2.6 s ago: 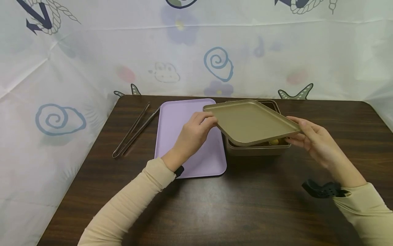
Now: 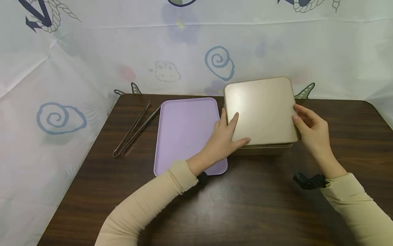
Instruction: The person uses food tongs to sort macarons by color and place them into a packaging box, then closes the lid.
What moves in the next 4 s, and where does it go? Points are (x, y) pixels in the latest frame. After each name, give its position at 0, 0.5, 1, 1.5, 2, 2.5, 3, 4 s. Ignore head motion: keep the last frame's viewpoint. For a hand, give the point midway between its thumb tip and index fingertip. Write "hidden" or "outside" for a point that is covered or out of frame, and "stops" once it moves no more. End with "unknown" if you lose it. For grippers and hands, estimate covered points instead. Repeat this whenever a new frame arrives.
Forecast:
gold square tin lid: (261, 111) (260, 117) (257, 120) stops
left hand: (235, 126) (241, 133) (236, 133) (237, 134) (233, 128) stops
right hand: (285, 110) (277, 120) unknown

